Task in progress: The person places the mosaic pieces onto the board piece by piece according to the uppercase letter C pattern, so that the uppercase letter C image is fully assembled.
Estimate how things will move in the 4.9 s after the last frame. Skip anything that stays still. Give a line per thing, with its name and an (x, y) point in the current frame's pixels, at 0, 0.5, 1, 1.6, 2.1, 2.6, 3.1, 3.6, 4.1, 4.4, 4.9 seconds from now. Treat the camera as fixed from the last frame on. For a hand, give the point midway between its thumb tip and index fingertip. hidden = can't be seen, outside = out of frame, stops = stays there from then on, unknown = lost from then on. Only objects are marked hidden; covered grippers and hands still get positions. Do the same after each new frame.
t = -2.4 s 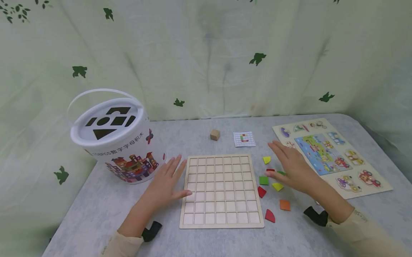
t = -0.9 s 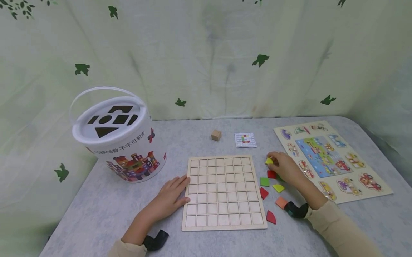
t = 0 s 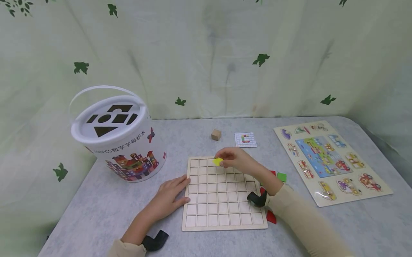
yellow quarter-circle tile: (218, 161) (212, 169) stops
red square tile: (273, 173) (273, 173) (273, 173) (273, 173) (273, 173) (271, 172) (244, 159) (223, 164) (222, 169) stops
right hand: (212, 161) (205, 167) (205, 170) (223, 160) (259, 169) (264, 173) (238, 161) (217, 163) (217, 168) (215, 168) (220, 161)

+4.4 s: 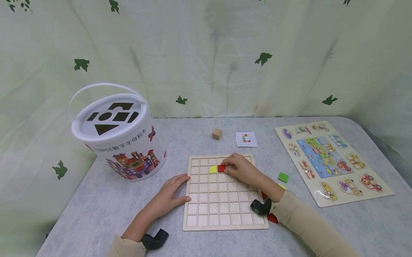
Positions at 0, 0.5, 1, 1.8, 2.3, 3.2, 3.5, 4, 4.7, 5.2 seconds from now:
yellow quarter-circle tile: (283, 186) (283, 186) (283, 186) (278, 186) (250, 165) (230, 166) stops
right hand: (216, 168) (221, 161) (253, 166) (268, 186) (242, 166) (222, 166) (222, 167) (224, 167) (255, 177) (259, 181)

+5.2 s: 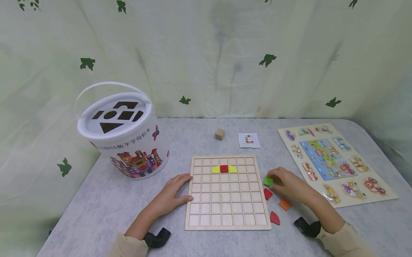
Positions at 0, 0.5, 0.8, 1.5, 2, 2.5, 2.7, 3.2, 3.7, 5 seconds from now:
green square tile: (268, 181) (244, 167) (222, 165) (218, 177) stops
green square tile: (287, 178) (287, 178) (287, 178) (287, 178) (287, 178) (287, 178) (287, 178) (287, 178) (283, 180) (228, 186)
right hand: (262, 182) (238, 169) (217, 166) (211, 177) (210, 178) (217, 170) (236, 169) (268, 178) (273, 180) (221, 187)

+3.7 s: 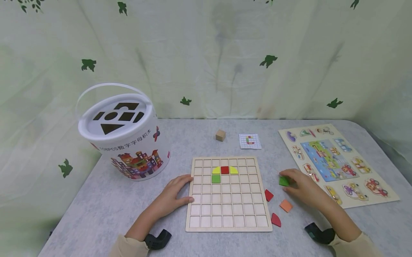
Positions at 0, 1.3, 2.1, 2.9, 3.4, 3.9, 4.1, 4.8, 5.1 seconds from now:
green square tile: (285, 181) (228, 187) (218, 188) stops
red quarter-circle tile: (268, 195) (268, 195) (268, 195) (268, 195) (268, 195) (270, 193) (268, 189) (222, 197) (218, 198)
right hand: (274, 181) (222, 188) (212, 188) (224, 185) (258, 193) (261, 194) (259, 190) (216, 199) (210, 199)

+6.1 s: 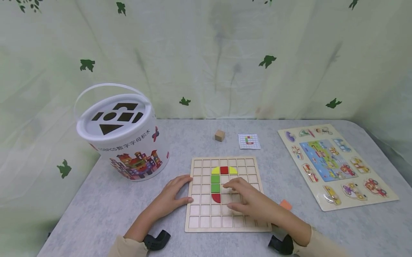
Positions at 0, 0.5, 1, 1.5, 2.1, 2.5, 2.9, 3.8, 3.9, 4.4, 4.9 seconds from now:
orange square tile: (286, 205) (286, 205) (285, 208) (276, 204) (237, 198) (227, 198) stops
red quarter-circle tile: (275, 220) (275, 220) (275, 220) (275, 220) (275, 220) (275, 220) (275, 220) (275, 220) (275, 220) (278, 225) (266, 212)
right hand: (219, 195) (261, 196) (276, 209) (267, 204) (229, 198) (220, 199) (220, 198) (263, 215) (265, 219) (269, 229) (261, 217)

